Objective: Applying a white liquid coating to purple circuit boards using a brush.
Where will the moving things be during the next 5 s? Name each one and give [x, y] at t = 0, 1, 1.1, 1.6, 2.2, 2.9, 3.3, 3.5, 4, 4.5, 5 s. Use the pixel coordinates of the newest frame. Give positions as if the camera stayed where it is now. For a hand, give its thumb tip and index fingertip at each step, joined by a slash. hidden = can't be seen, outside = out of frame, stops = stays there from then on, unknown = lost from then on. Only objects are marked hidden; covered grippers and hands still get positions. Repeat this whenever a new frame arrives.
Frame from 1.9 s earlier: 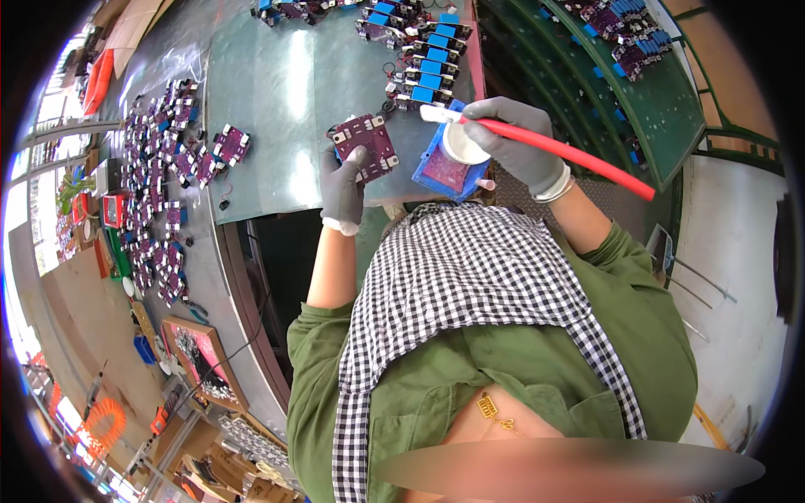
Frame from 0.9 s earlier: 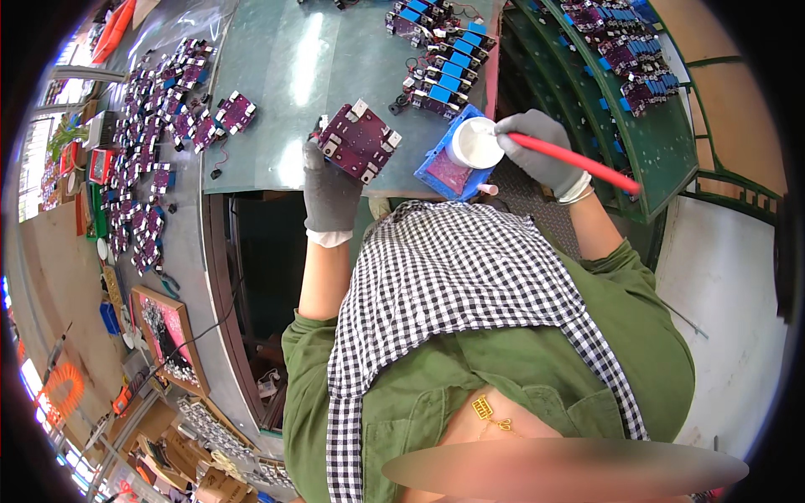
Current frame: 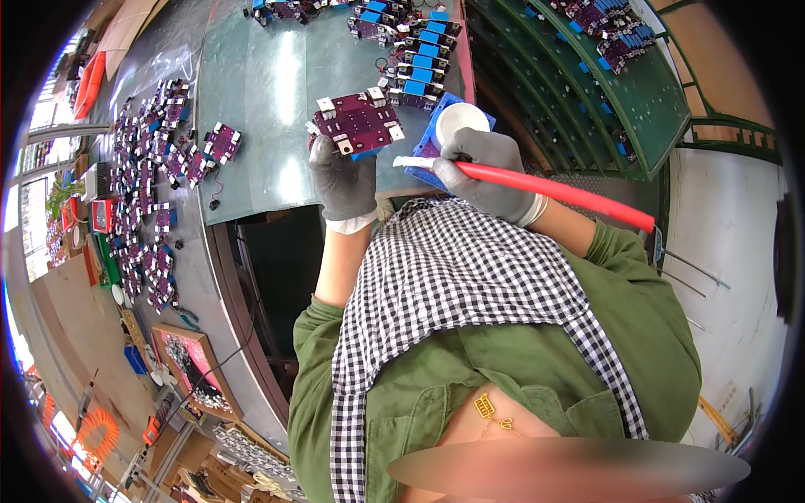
red-handled brush: [528, 184] [497, 152] [499, 160] [548, 133] [512, 124] [534, 138] [532, 145] [524, 162] [486, 175] [534, 155] [656, 201]
blue plastic tray: [447, 138] [447, 138] [447, 138] [447, 138] [447, 138] [447, 138] [447, 138] [447, 138] [447, 138] [447, 138] [486, 154]
purple circuit board: [356, 122] [249, 145] stops
purple circuit board: [409, 91] [409, 91] [409, 91] [390, 111] [345, 148] [344, 140] [364, 129] [363, 125] [335, 125] [290, 143] [281, 143]
left hand: [356, 144]/[328, 121] [288, 140]/[283, 137] [382, 110]/[367, 85] [395, 119]/[379, 101] [334, 148]/[331, 139] [330, 146]/[333, 127] [324, 145]/[348, 119] [349, 147]/[346, 123] [313, 150]/[334, 113] [279, 154]/[288, 141] [406, 163]/[396, 157]
right hand: [441, 162]/[453, 160] [478, 129]/[474, 123] [479, 137]/[476, 128] [500, 104]/[497, 94] [427, 107]/[424, 103] [482, 123]/[478, 118] [469, 127]/[473, 115] [445, 135]/[453, 131] [406, 160]/[417, 157] [468, 129]/[470, 125] [629, 164]/[632, 163]

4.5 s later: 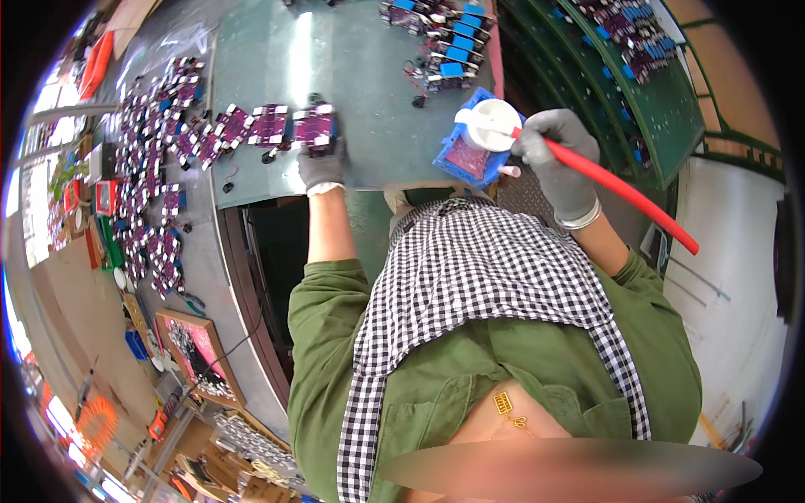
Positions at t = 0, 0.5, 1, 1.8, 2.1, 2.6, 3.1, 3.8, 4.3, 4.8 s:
red-handled brush: [589, 169] [682, 219] [703, 194] outside outside outside outside outside outside outside
blue plastic tray: [473, 147] [516, 156] [596, 61] outside stops
white cup of coating: [493, 126] [501, 129] [560, 26] outside stops
purple circuit board: hidden hidden hidden hidden [393, 67] [408, 48] outside outside outside outside
left hand: [298, 138]/[308, 125] [437, 156]/[425, 149] [535, 88]/[520, 72] [401, 48]/[407, 20] [402, 59]/[392, 47] [406, 18]/[395, 24] outside outside outside outside
right hand: [524, 133]/[527, 129] [662, 180]/[664, 180] [690, 164]/[691, 163] outside outside outside outside outside outside outside

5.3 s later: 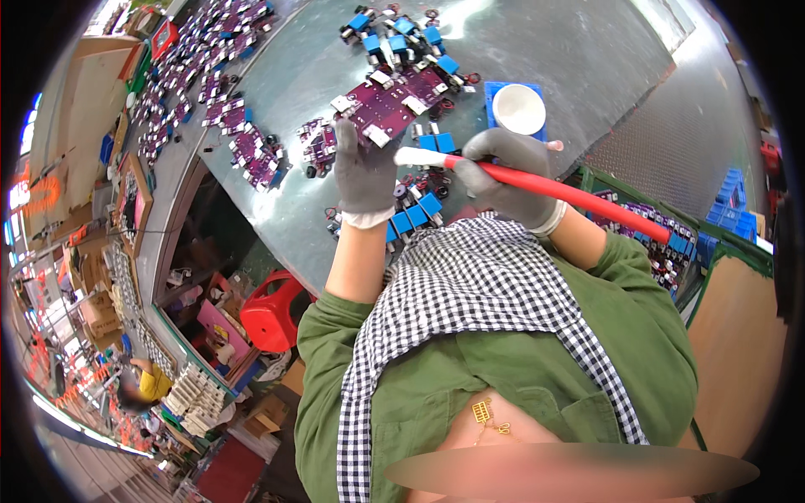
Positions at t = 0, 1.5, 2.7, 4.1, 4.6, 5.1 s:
red-handled brush: [535, 184] [536, 123] [548, 145] [567, 143] [557, 121] [513, 126]
purple circuit board: [376, 109] [268, 83] stops
purple circuit board: [318, 142] [372, 164] [420, 147] [327, 118] [289, 110] [289, 110]
purple circuit board: hidden hidden hidden [354, 223] [348, 220] [346, 237]
left hand: [339, 129]/[356, 103] [359, 156]/[355, 143] [382, 151]/[415, 120] [312, 125]/[322, 113] [351, 211]/[333, 218] [340, 241]/[338, 212]
right hand: [461, 162]/[476, 162] [455, 124]/[454, 117] [474, 139]/[481, 121] [510, 113]/[510, 107] [526, 94]/[522, 84] [461, 104]/[452, 94]

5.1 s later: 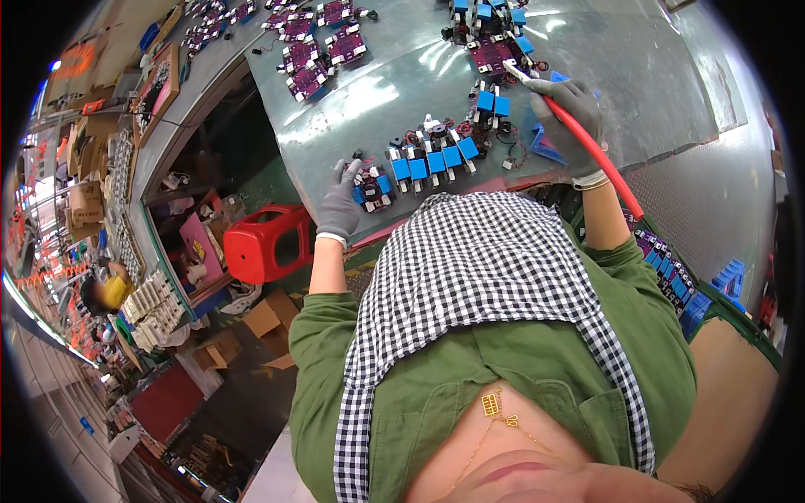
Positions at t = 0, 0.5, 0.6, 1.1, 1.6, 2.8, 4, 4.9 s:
red-handled brush: [582, 136] [568, 127] [564, 126] [554, 73] [564, 57] [600, 166] [645, 140] [565, 129]
purple circuit board: [370, 187] [348, 173] [327, 169] [398, 142] [418, 146] [448, 82] [327, 112] [327, 112]
left hand: [350, 197]/[359, 166] [376, 189]/[347, 167] [331, 167]/[337, 155] [346, 129]/[399, 131] [368, 111]/[416, 130] [426, 91]/[427, 75] [353, 140]/[337, 124] [393, 152]/[385, 133]
right hand: [538, 96]/[534, 82] [524, 95]/[521, 76] [512, 97]/[509, 78] [463, 84]/[460, 74] [495, 80]/[497, 82] [539, 112]/[550, 110] [610, 104]/[611, 101] [486, 120]/[483, 112]

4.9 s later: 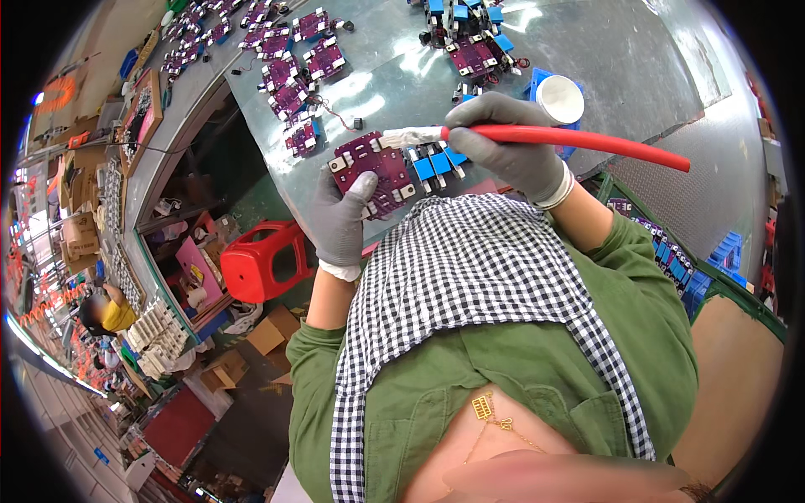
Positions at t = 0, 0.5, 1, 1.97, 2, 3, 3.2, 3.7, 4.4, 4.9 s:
red-handled brush: [541, 135] [545, 170] [601, 130] [543, 187] [538, 187] [590, 126] [593, 120] [544, 144] [632, 123] [601, 141]
purple circuit board: [372, 174] [366, 154] [404, 145] [386, 93] [386, 93] [348, 91] stops
purple circuit board: [423, 166] hidden hidden hidden hidden [387, 192] [359, 171] [393, 155] [392, 124] [402, 108]
left hand: [370, 173]/[361, 154] [362, 155]/[351, 137] [321, 129]/[390, 107] [343, 109]/[365, 73] [345, 109]/[367, 73] [386, 200]/[400, 185] [360, 166]/[351, 152] [391, 158]/[380, 141] [325, 147]/[378, 108] [373, 128]/[391, 88]
right hand: [457, 134]/[454, 126] [455, 169]/[456, 161] [574, 100]/[573, 93] [461, 147]/[478, 145] [452, 149]/[469, 146] [573, 103]/[572, 95] [549, 92]/[543, 81] [463, 123]/[464, 116] [589, 87]/[584, 83] [555, 104]/[558, 94]

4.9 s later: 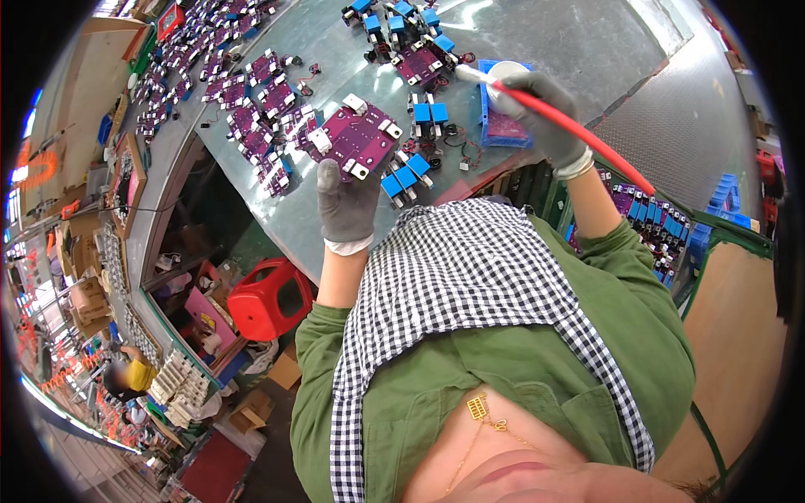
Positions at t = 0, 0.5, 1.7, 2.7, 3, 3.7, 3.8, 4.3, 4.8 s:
red-handled brush: [562, 121] [524, 163] [580, 116] [534, 137] [532, 152] [609, 104] [587, 100] [565, 143] [525, 178]
purple circuit board: [355, 137] [335, 148] [299, 215] stops
purple circuit board: [390, 184] [390, 184] [386, 184] [368, 182] [362, 168] [375, 156] [375, 155] [369, 134] [358, 125]
left hand: [328, 165]/[341, 119] [318, 180]/[320, 130] [396, 199]/[396, 177] [367, 192]/[356, 170] [356, 179]/[347, 158] [340, 180]/[358, 148] [311, 175]/[355, 138] [335, 156]/[347, 121] [327, 156]/[334, 114]
right hand: [507, 95]/[507, 84] [437, 153]/[444, 150] [541, 80]/[539, 69] [443, 136]/[443, 129] [453, 165]/[451, 159] [550, 70]/[546, 65] [546, 79]/[541, 74] [498, 115]/[508, 113] [443, 163]/[460, 157]

